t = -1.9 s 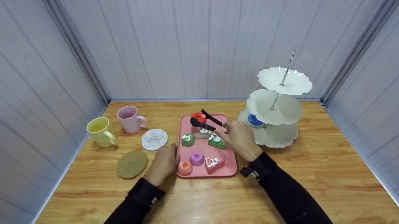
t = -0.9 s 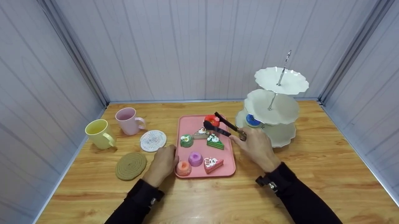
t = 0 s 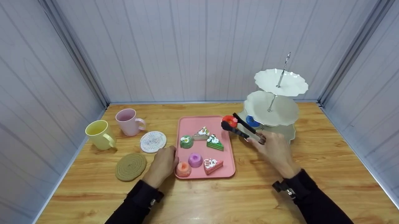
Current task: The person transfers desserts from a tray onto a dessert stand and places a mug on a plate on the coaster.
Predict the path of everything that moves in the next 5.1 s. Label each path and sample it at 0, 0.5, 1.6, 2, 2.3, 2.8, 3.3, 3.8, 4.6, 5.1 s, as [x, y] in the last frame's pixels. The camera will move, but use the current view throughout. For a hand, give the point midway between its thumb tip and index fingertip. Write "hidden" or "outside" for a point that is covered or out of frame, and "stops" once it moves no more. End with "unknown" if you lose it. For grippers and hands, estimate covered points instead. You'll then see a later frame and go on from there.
black serving tongs: [243, 129] [252, 130] [268, 136] [273, 137] [276, 137] [278, 137] [279, 137] [278, 134] [276, 132] [275, 132]
red glazed donut: [229, 123] [238, 123] [254, 131] [260, 133] [264, 132] stops
right hand: [250, 136] [259, 138] [276, 144] [281, 143] [285, 145] [287, 146] [288, 145] [287, 144] [286, 139] [283, 140]

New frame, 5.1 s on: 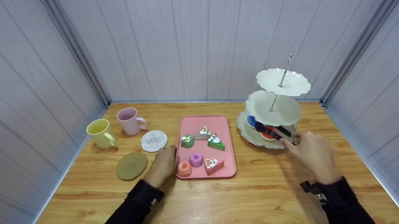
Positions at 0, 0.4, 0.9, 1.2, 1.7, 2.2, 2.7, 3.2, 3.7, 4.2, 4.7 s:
black serving tongs: [276, 133] [269, 133] [256, 131] [250, 134] [245, 142] [240, 148] [238, 149] [237, 149] [237, 149] [238, 149] [239, 145]
right hand: [285, 140] [279, 142] [267, 140] [262, 142] [257, 148] [252, 154] [250, 154] [249, 155] [249, 155] [250, 155] [251, 152]

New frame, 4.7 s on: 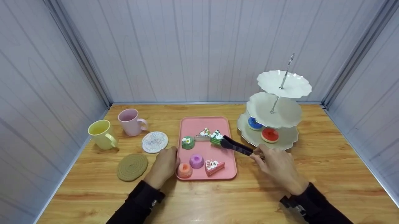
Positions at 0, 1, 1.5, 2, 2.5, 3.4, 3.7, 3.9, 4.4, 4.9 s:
black serving tongs: [239, 147] [255, 128] [270, 119] [279, 118] [281, 119] [279, 118] [280, 117] [280, 116] [275, 115] [265, 119]
green layered cake slice: [217, 139] [231, 114] [248, 102] [257, 101] [261, 104] stops
right hand: [252, 154] [268, 139] [281, 133] [289, 131] [291, 132] [288, 130] [290, 128] [290, 128] [286, 128] [275, 132]

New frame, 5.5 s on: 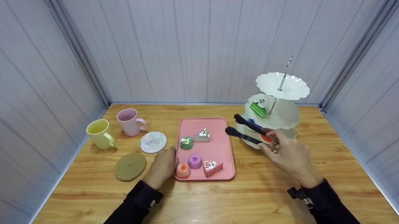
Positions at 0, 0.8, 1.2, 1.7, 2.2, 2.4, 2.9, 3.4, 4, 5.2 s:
black serving tongs: [251, 132] [243, 154] [240, 160] [239, 163] [238, 164] [238, 164] [239, 160] [242, 151] [251, 141] [288, 123]
pink layered cake slice: [212, 167] [212, 167] [212, 167] [212, 167] [210, 167] [211, 167] [212, 162] [215, 149] [223, 136] [260, 110]
right hand: [262, 140] [251, 155] [248, 159] [246, 162] [245, 163] [245, 163] [247, 160] [252, 156] [261, 146] [298, 133]

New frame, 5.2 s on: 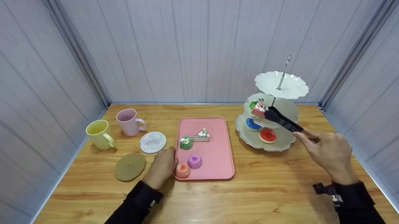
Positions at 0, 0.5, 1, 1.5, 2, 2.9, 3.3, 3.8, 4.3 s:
black serving tongs: [287, 123] [298, 123] [303, 123] [310, 119] [299, 114] [292, 113] [296, 113] [298, 114] [293, 114]
pink layered cake slice: [259, 110] [271, 110] [276, 110] [284, 106] [275, 102] [270, 103] stops
right hand: [297, 132] [307, 133] [314, 133] [321, 130] [308, 125] [300, 121] [303, 121] [306, 121] [302, 124]

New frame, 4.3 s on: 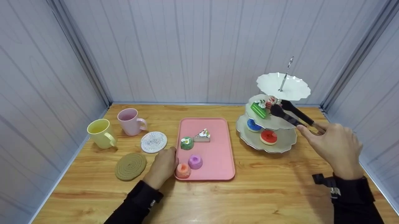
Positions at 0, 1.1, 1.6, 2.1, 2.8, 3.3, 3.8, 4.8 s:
black serving tongs: [295, 116] [274, 118] [259, 124] [245, 131] [232, 137] [226, 138] [222, 138] [221, 138]
right hand: [304, 126] [281, 129] [267, 136] [253, 139] [239, 144] [233, 145] [229, 144] [228, 145]

